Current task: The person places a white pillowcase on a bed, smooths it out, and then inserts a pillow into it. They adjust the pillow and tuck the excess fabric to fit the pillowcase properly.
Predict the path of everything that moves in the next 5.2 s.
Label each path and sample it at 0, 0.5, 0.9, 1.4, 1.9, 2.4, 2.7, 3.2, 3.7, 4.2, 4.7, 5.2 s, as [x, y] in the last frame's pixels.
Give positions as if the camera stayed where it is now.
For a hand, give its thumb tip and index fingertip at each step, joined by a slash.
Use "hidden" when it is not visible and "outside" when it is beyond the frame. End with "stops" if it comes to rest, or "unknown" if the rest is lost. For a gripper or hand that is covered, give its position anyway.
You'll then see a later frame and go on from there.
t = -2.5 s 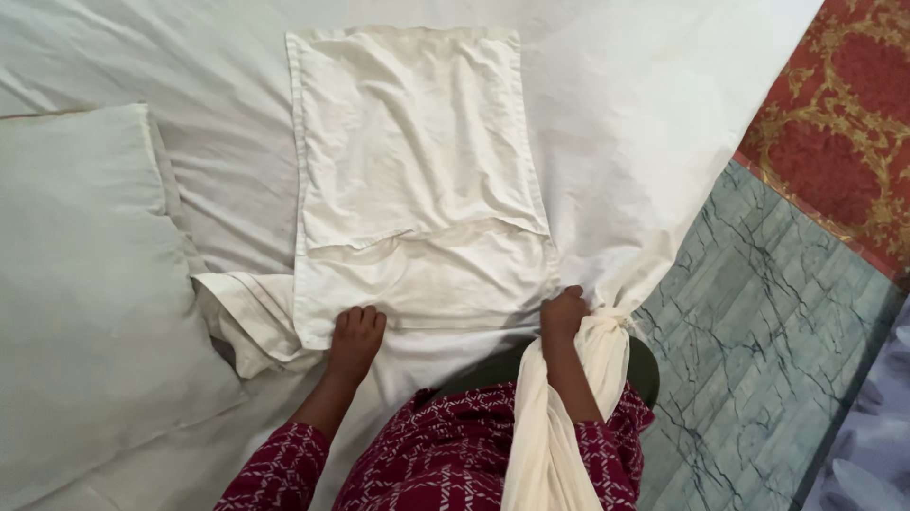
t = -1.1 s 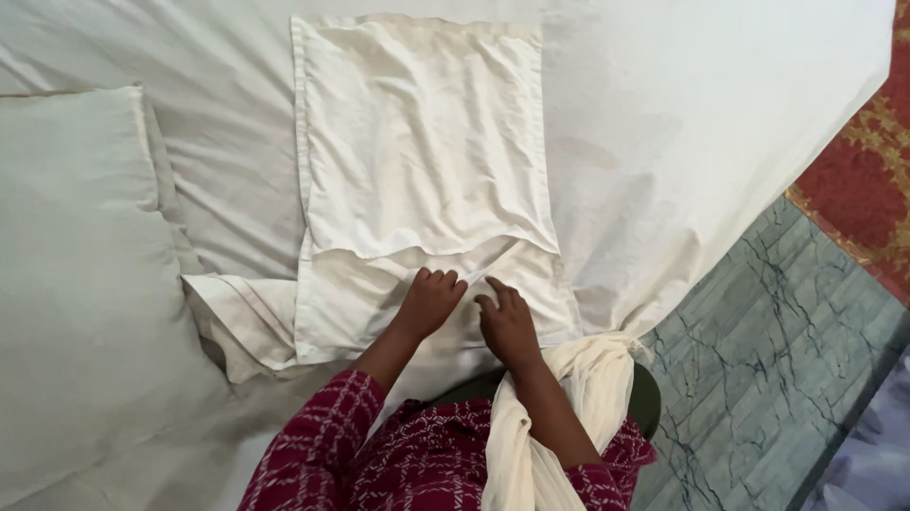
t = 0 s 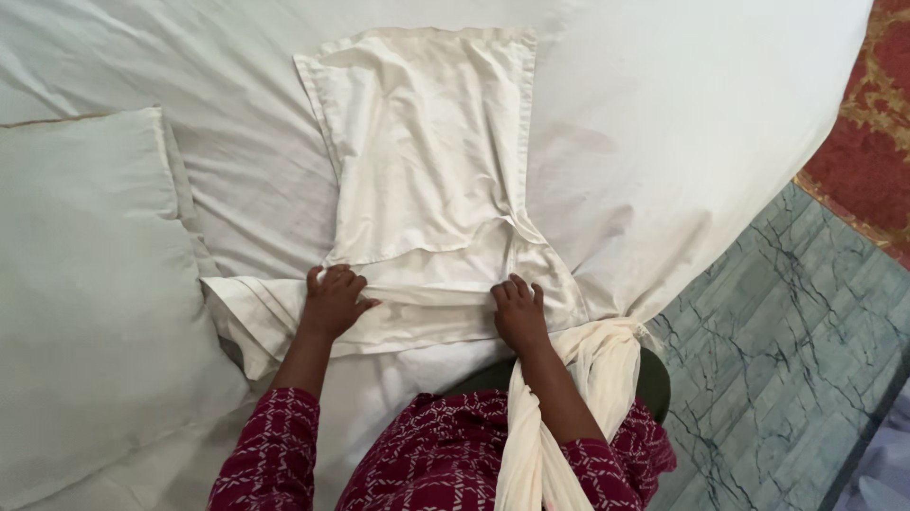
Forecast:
white pillowcase: [431, 196] [392, 207] [304, 255] stops
grey-white pillow: [97, 291] [97, 291] [97, 291] [40, 312] [95, 305] [439, 291] [457, 284] [459, 286] [487, 275] [439, 278] [445, 263] [443, 277]
left hand: [376, 302]/[361, 285] [378, 297]/[366, 277] [215, 284]/[167, 269] [199, 280]/[137, 290] [92, 264]/[52, 280] [462, 306]/[417, 294] [469, 285]/[443, 264] [391, 288]/[357, 288] [415, 312]/[406, 296] [439, 256]/[426, 238] [509, 248]/[498, 204] [399, 280]/[368, 258]
right hand: [502, 312]/[496, 292] [497, 318]/[493, 278] [496, 310]/[493, 284] [500, 306]/[501, 288] [504, 315]/[507, 294] [513, 308]/[518, 287] [539, 298]/[545, 277] [552, 288]/[524, 281] [603, 257]/[599, 223] [504, 248]/[523, 207] [475, 317]/[500, 273] [524, 307]/[542, 287]

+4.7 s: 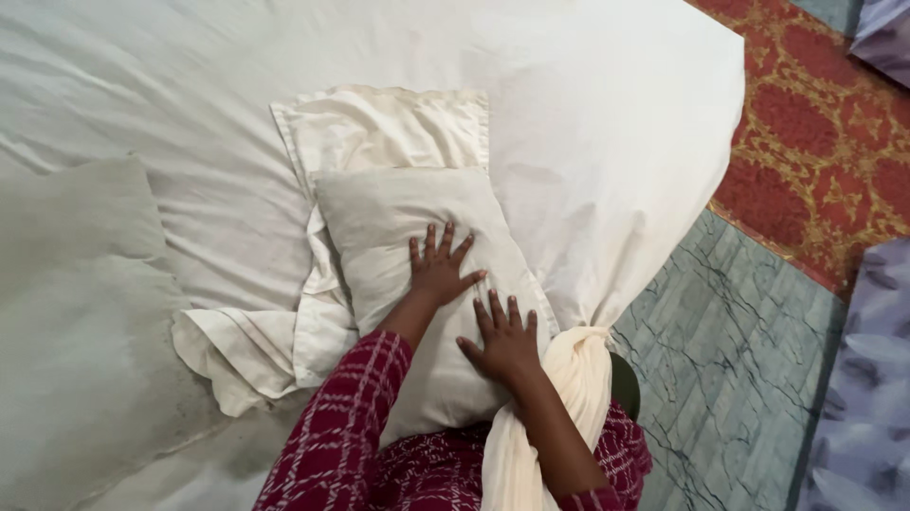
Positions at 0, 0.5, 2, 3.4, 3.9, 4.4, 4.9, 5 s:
grey-white pillow: [427, 291] [426, 302] [402, 249] [407, 250] [411, 264] [410, 262] [453, 263] [497, 276]
left hand: [484, 275]/[470, 236] [381, 314]/[349, 296] [346, 354]/[337, 373] [351, 286]/[333, 306] [362, 309]/[337, 310] [368, 279]/[339, 284] [398, 239]/[367, 234] [436, 280]/[400, 283]
right hand: [459, 341]/[478, 298] [504, 326]/[518, 308] [501, 326]/[507, 330] [508, 316]/[509, 317] [522, 332]/[524, 333] [489, 307]/[515, 297] [568, 237]/[575, 232] [618, 225]/[618, 216]

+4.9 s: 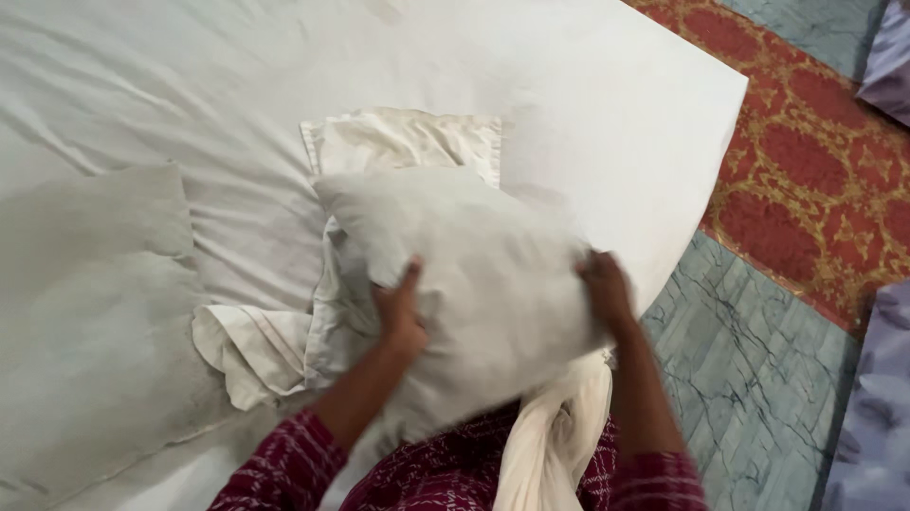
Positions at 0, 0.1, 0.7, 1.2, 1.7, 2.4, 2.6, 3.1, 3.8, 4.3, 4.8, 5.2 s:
white pillowcase: [398, 148] [398, 148] [398, 148] [398, 148] [398, 148] [398, 148] [408, 230] [413, 224] [417, 218] [393, 188] [416, 183] [425, 188]
grey-white pillow: [469, 291] [513, 304] [534, 375] [518, 384] [516, 379] [514, 370] [514, 367] [531, 362] [538, 347] [495, 332] [501, 361] [501, 360]
left hand: [418, 265]/[387, 259] [453, 305]/[416, 308] [449, 371]/[435, 384] [406, 350]/[409, 370] [418, 356]/[418, 370] [381, 330]/[369, 328] [388, 292]/[387, 287] [384, 297]/[384, 290] [383, 258]/[399, 236] [352, 263]/[353, 221] [380, 230]/[384, 216] [404, 228]/[405, 229]
right hand: [581, 272]/[588, 269] [631, 262]/[630, 254] [583, 275]/[592, 251] [514, 324]/[552, 287] [513, 301]/[560, 279] [513, 309]/[528, 280] [512, 312]/[530, 282] [550, 302]/[570, 284] [564, 287]/[589, 274] [501, 259]/[528, 241] [460, 326]/[467, 292] [458, 336]/[461, 299]

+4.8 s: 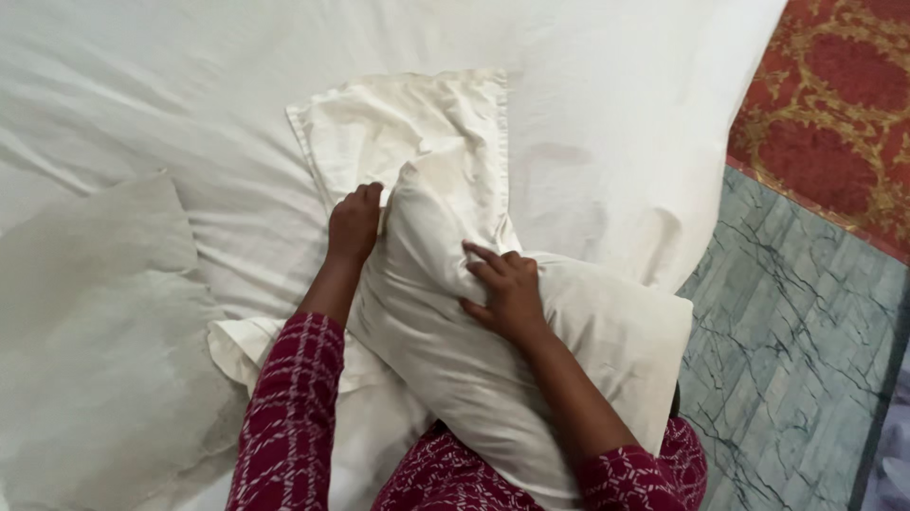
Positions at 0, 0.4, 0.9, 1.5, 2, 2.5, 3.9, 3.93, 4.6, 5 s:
white pillowcase: [409, 146] [423, 149] [419, 158] [420, 168] [422, 166] [417, 163] [400, 142] [401, 141] [401, 154] [408, 154]
grey-white pillow: [512, 341] [512, 340] [515, 339] [515, 339] [517, 335] [514, 333] [495, 326] [496, 326] [503, 319] [501, 302]
left hand: [374, 204]/[376, 189] [403, 198]/[405, 199] [401, 219]/[407, 223] [400, 215]/[405, 219] [393, 214]/[400, 220] [394, 206]/[392, 216] [394, 190]/[404, 165] [395, 188]/[407, 164] [391, 243]/[417, 228] [346, 242]/[331, 228]
right hand: [465, 306]/[468, 268] [463, 316]/[462, 276] [468, 308]/[470, 270] [464, 306]/[465, 269] [467, 300]/[470, 263] [466, 298]/[468, 261] [468, 294]/[474, 265] [468, 295]/[474, 265] [501, 253]/[516, 239] [528, 234]/[545, 220]

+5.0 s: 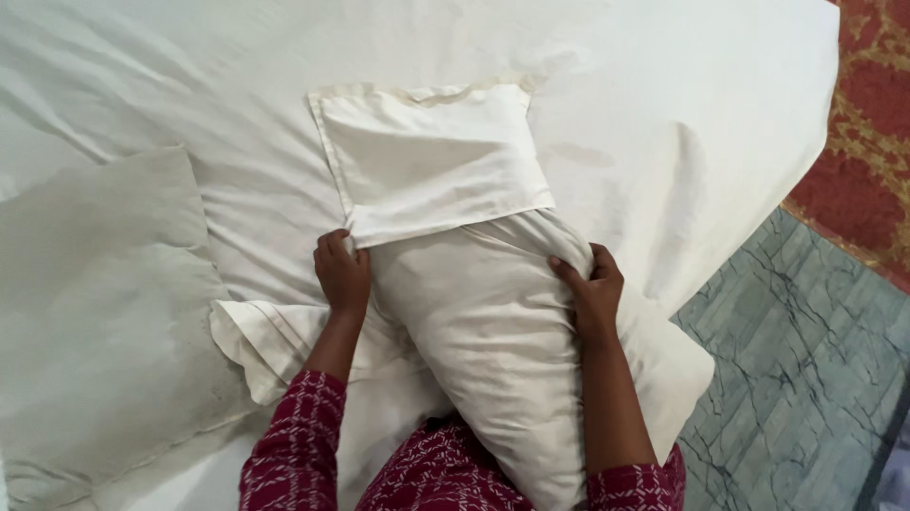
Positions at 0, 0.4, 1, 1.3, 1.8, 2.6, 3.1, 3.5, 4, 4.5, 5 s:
white pillowcase: [431, 165] [441, 166] [412, 203] [412, 198] [407, 177] [407, 168] [422, 169] [429, 168] [413, 167] [430, 166] [432, 172]
grey-white pillow: [519, 326] [520, 319] [496, 322] [497, 309] [508, 301] [511, 286] [494, 292] [501, 293] [507, 271] [523, 269] [516, 276]
left hand: [359, 249]/[344, 234] [358, 275]/[354, 270] [394, 349]/[392, 344] [383, 330]/[388, 317] [508, 152]/[505, 150] [515, 175]/[502, 165] [520, 193]/[517, 193] [466, 237]/[472, 227] [488, 185]/[487, 167] [500, 205]/[498, 204] [418, 262]/[402, 246]
right hand: [553, 260]/[570, 246] [578, 245]/[594, 239] [513, 261]/[545, 227] [580, 302]/[622, 286] [603, 321]/[653, 329] [530, 368]/[544, 368] [503, 400]/[507, 398] [573, 372]/[589, 359] [479, 340]/[521, 296] [483, 331]/[498, 314] [491, 330]/[504, 324]

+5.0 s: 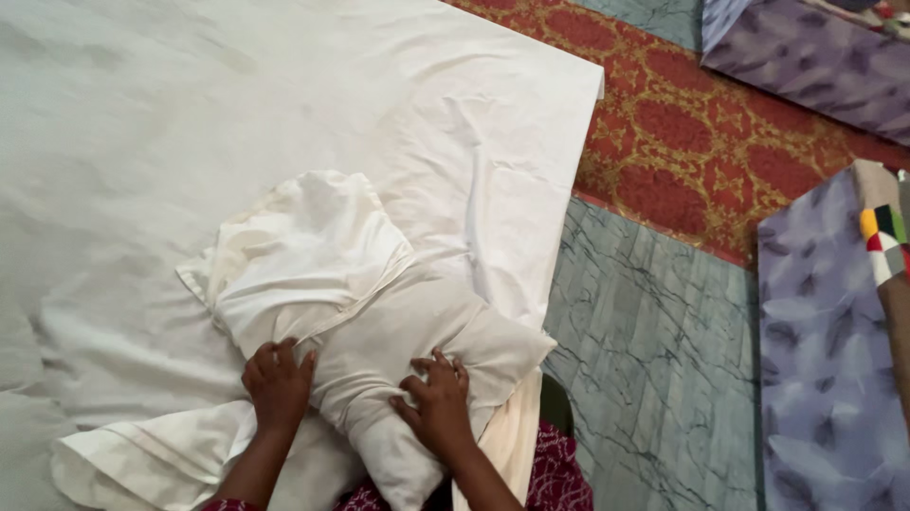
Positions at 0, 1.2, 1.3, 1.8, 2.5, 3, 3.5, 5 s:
white pillowcase: [306, 263] [300, 260] [304, 263] [304, 262] [264, 325] [275, 320] [292, 316] [256, 319]
grey-white pillow: [405, 341] [400, 352] [402, 350] [399, 339] [384, 352] [386, 393] [412, 372] [341, 432]
left hand: [311, 352]/[290, 342] [314, 376]/[292, 376] [313, 377]/[291, 379] [328, 381]/[302, 372] [361, 446]/[364, 428] [333, 378]/[304, 368] [379, 376]/[362, 381] [427, 295]/[418, 292]
right hand: [393, 401]/[405, 390] [374, 493]/[383, 395] [375, 476]/[387, 391] [413, 406]/[435, 380] [375, 445]/[393, 412] [373, 492]/[377, 438] [380, 458]/[387, 416] [390, 437]/[381, 410]

